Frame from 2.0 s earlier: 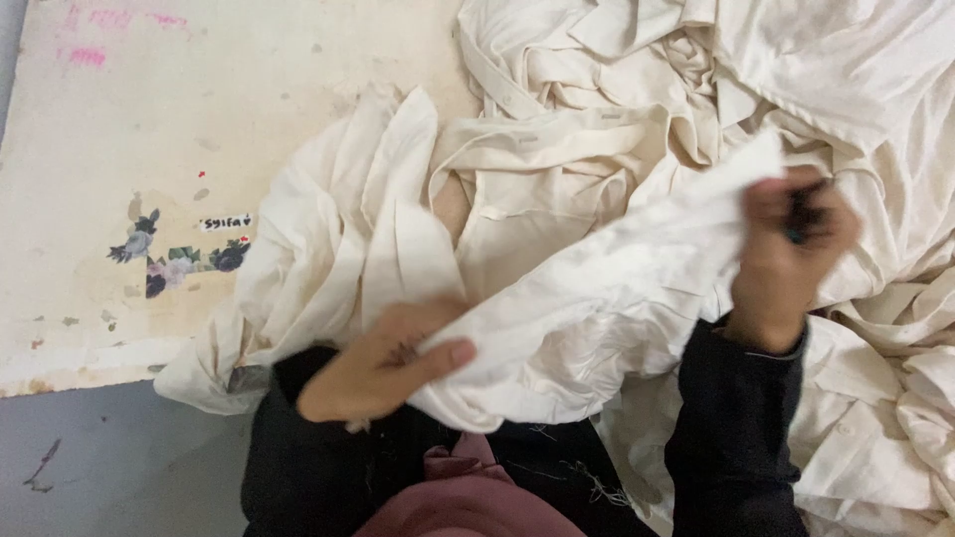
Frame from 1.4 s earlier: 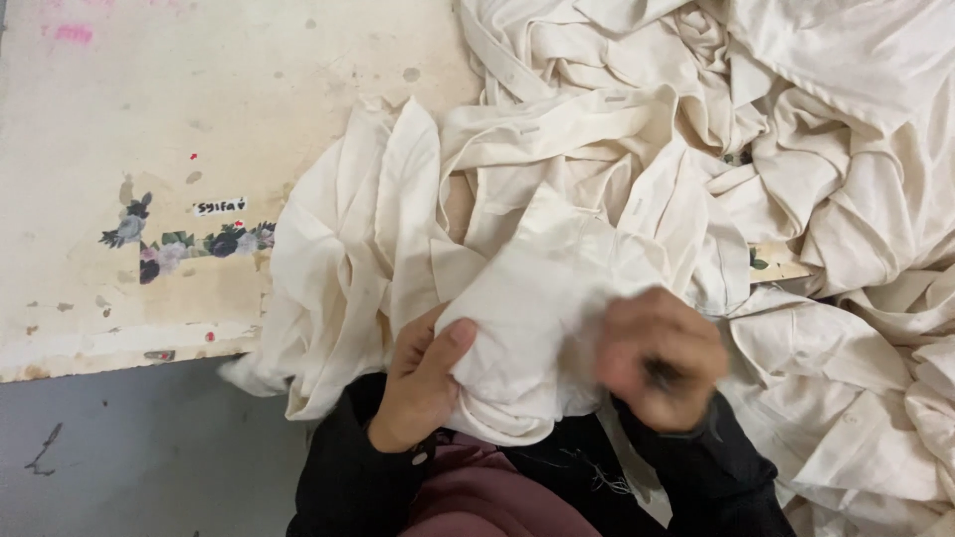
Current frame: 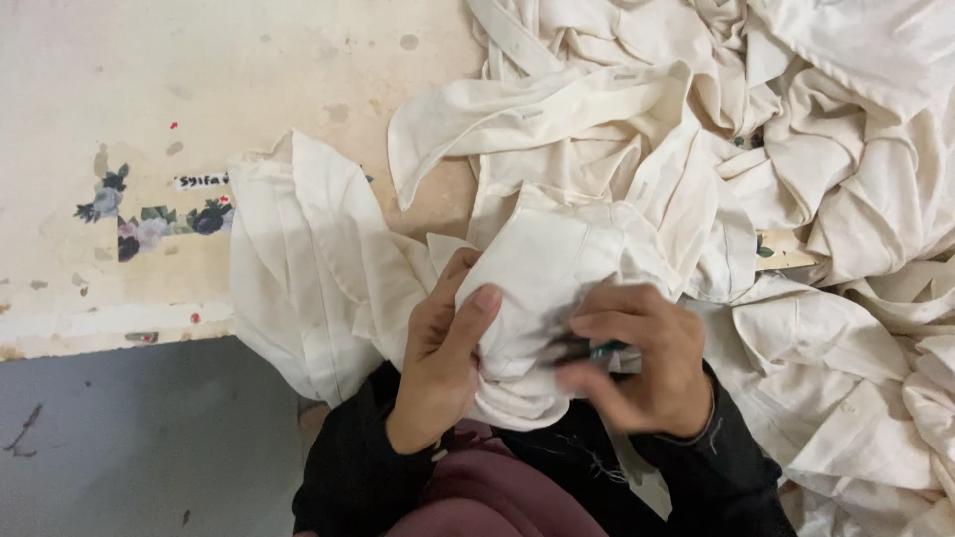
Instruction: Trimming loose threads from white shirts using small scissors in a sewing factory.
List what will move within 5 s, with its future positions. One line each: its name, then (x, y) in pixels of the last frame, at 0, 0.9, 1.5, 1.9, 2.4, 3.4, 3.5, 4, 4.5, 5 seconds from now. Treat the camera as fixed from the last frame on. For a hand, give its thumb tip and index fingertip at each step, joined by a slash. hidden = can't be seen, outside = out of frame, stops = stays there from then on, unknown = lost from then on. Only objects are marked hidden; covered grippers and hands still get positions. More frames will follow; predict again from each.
small black and teal thread snips: (585, 349) (556, 357) (546, 358) (552, 358) (717, 428) (628, 285) (565, 297) (592, 358) (555, 352) (531, 336)
left hand: (490, 288)/(514, 286) (489, 284)/(490, 329) (483, 283)/(488, 330) (483, 287)/(483, 333) (481, 285)/(512, 290) (428, 336)/(441, 374) (450, 336)/(469, 365) (483, 363)/(467, 355) (460, 369)/(458, 337) (462, 373)/(465, 348)
right hand: (556, 373)/(588, 322) (537, 368)/(547, 346) (525, 370)/(535, 348) (533, 367)/(542, 353) (731, 465)/(686, 401) (596, 272)/(556, 202) (507, 313)/(484, 251) (529, 347)/(524, 307) (553, 403)/(546, 345) (510, 361)/(517, 324)

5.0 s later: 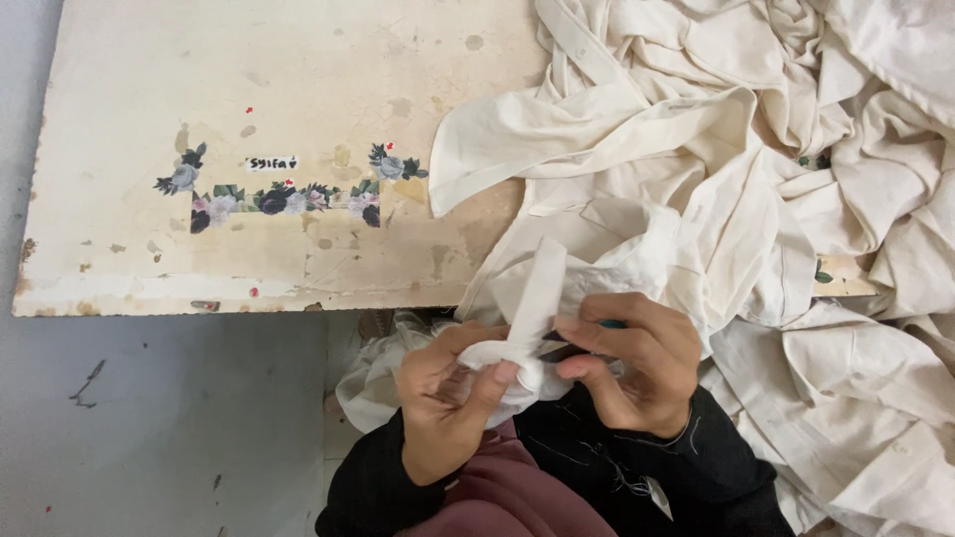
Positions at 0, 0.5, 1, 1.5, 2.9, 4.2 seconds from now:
small black and teal thread snips: (582, 337) (586, 338) (594, 365) (615, 356) (570, 354) (590, 343)
left hand: (509, 366)/(512, 343) (512, 368)/(519, 346) (526, 361)/(525, 352) (521, 356)/(545, 354) (510, 355)/(548, 366) (529, 361)/(472, 307)
right hand: (560, 360)/(569, 325) (569, 345)/(574, 325) (578, 386)/(588, 338) (567, 356)/(565, 371) (549, 362)/(549, 342) (571, 354)/(581, 322)

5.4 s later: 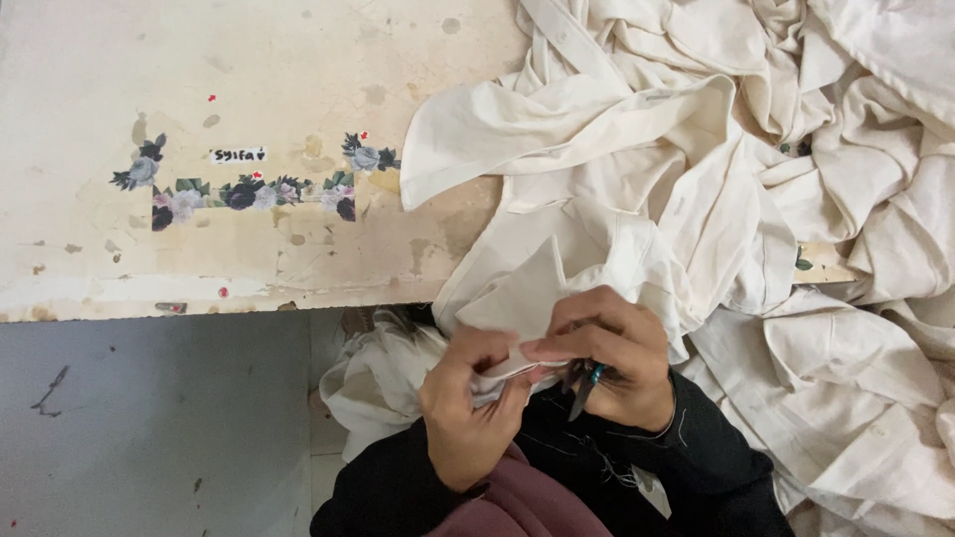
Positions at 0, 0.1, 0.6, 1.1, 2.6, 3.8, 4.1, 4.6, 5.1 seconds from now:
white collared shirt: (560, 254) (561, 253) (563, 250) (564, 249) (580, 259) (485, 77) outside outside outside
small black and teal thread snips: (583, 385) (579, 387) (593, 361) (580, 364) (634, 333) (737, 3) hidden (681, 71) (498, 81)
left hand: (541, 360)/(512, 360) (535, 358)/(520, 360) (531, 370)/(529, 391) (536, 362)/(530, 393) (512, 353)/(471, 363) unknown
right hand: (534, 372)/(527, 345) (558, 354)/(530, 353) (573, 366)/(587, 333) (560, 364)/(577, 347) (614, 379)/(637, 280) (693, 42)/(716, 38) outside (608, 49)/(602, 15) (438, 63)/(438, 22)

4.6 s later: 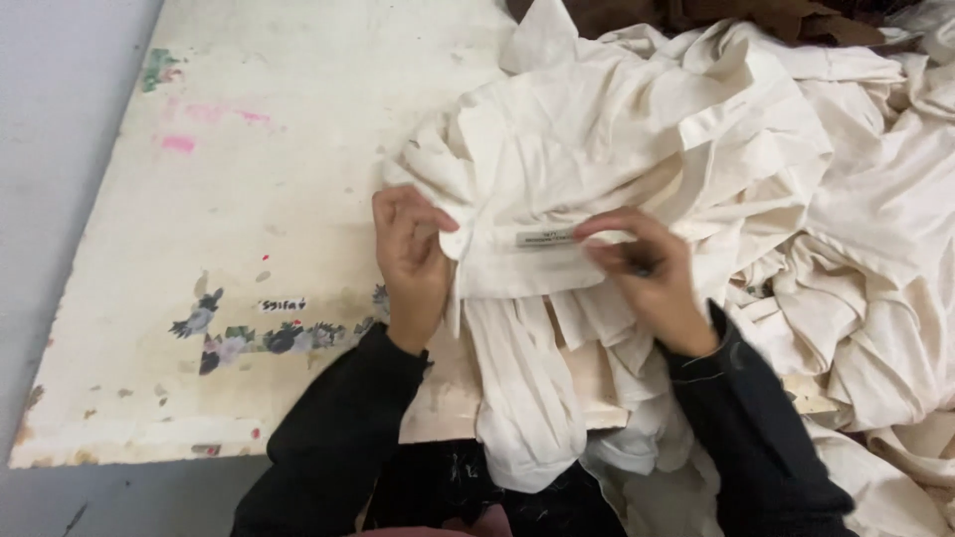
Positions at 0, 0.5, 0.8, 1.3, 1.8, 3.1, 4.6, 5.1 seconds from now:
white collared shirt: (597, 186) (564, 171) (549, 166) (546, 168) (534, 171) (548, 173) (563, 182) (589, 189)
small black and teal thread snips: (639, 265) (502, 275) (499, 271) (527, 249) (503, 304) (498, 258) (457, 322) (576, 253)
left hand: (445, 218)/(450, 229) (431, 238)/(418, 236) (432, 243)/(419, 229) (458, 247)/(423, 232) (433, 251)/(437, 229) (432, 250)/(426, 225) (422, 234)/(408, 184) (458, 273)/(465, 233)
right hand: (583, 247)/(576, 225) (456, 260)/(457, 234) (467, 242)/(462, 248) (494, 224)/(492, 236) (452, 283)/(459, 268) (485, 269)/(485, 248) (444, 328)/(445, 288) (539, 235)/(536, 244)

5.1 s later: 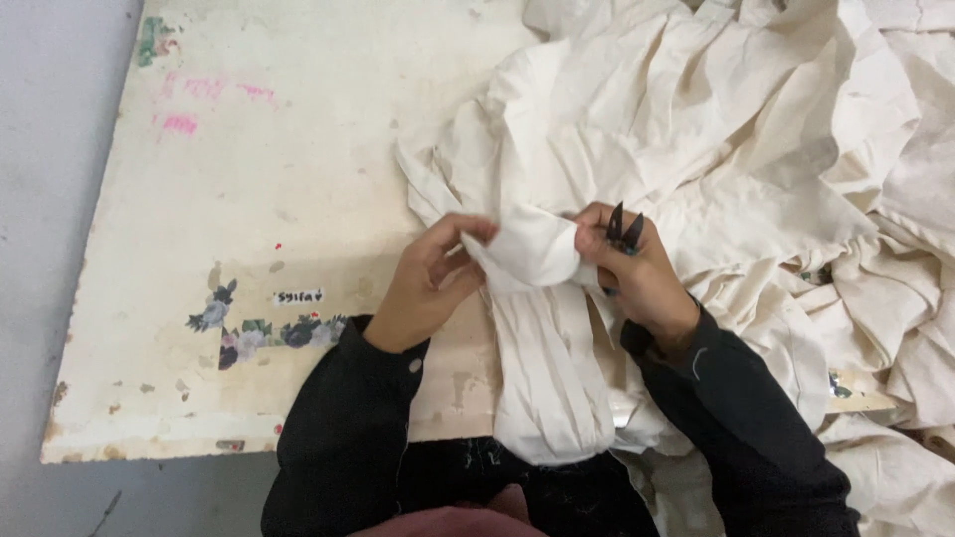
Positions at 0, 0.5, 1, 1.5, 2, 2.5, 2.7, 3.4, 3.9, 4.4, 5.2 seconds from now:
white collared shirt: (634, 172) (648, 167) (643, 164) (645, 180) (562, 258) (556, 268) (552, 272) (566, 272) (596, 286) stops
small black and teal thread snips: (619, 246) (628, 279) (657, 237) (632, 290) (603, 370) (581, 430) (578, 432) (638, 425) (572, 482) (566, 501) (599, 443)
left hand: (487, 270)/(494, 227) (510, 274)/(496, 275) (536, 282)/(536, 278) (487, 285)/(467, 283) (392, 390)/(389, 375) (373, 429)/(377, 444) (427, 451)/(439, 454) (464, 442)/(459, 412) (516, 469)/(519, 477) (513, 471)/(513, 492) (473, 478)/(454, 499)
right hand: (577, 226)/(573, 236) (579, 246)/(589, 242) (604, 225)/(593, 256) (568, 284)/(567, 269) (515, 435)/(495, 427) (576, 408)/(560, 395) (567, 409)/(554, 397) (616, 390)/(595, 386) (557, 487)/(579, 459) (542, 501)/(565, 482) (564, 445)/(605, 407)

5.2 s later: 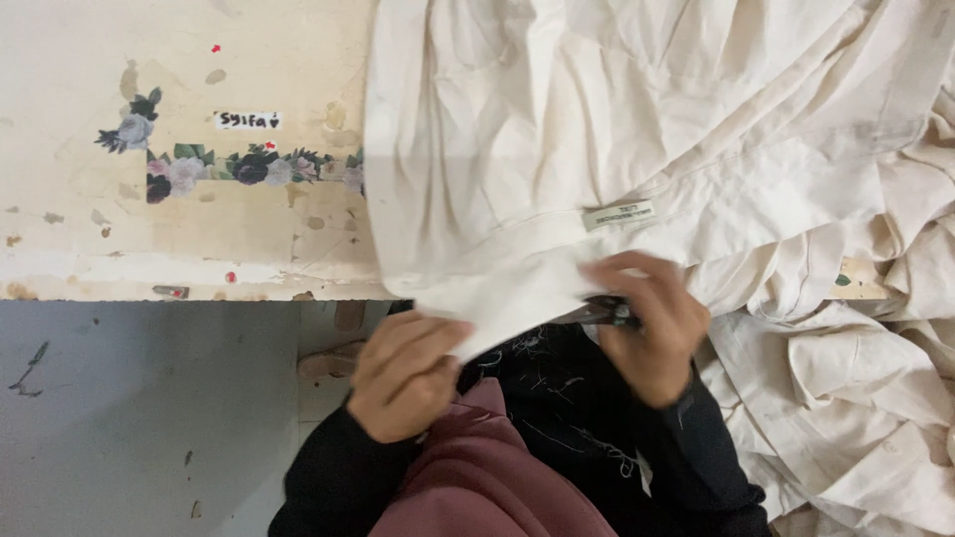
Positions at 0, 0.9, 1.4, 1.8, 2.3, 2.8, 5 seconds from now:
white collared shirt: (619, 134) (604, 147) (579, 165) (584, 171) (599, 164) (600, 164) (586, 151)
small black and teal thread snips: (604, 312) (589, 357) (652, 326) (602, 307) (638, 285) (629, 295) (648, 388)
left hand: (461, 342)/(439, 362) (497, 408)/(515, 375) (470, 324)/(488, 290) (522, 351)/(518, 290) (553, 339)/(521, 293) (571, 319)/(546, 286) (462, 310)/(490, 277)
right hand: (564, 314)/(617, 273) (590, 317)/(565, 315) (602, 291)/(598, 280) (557, 313)/(553, 294) (577, 273)/(580, 292) (562, 279)/(565, 283) (559, 393)/(578, 372)

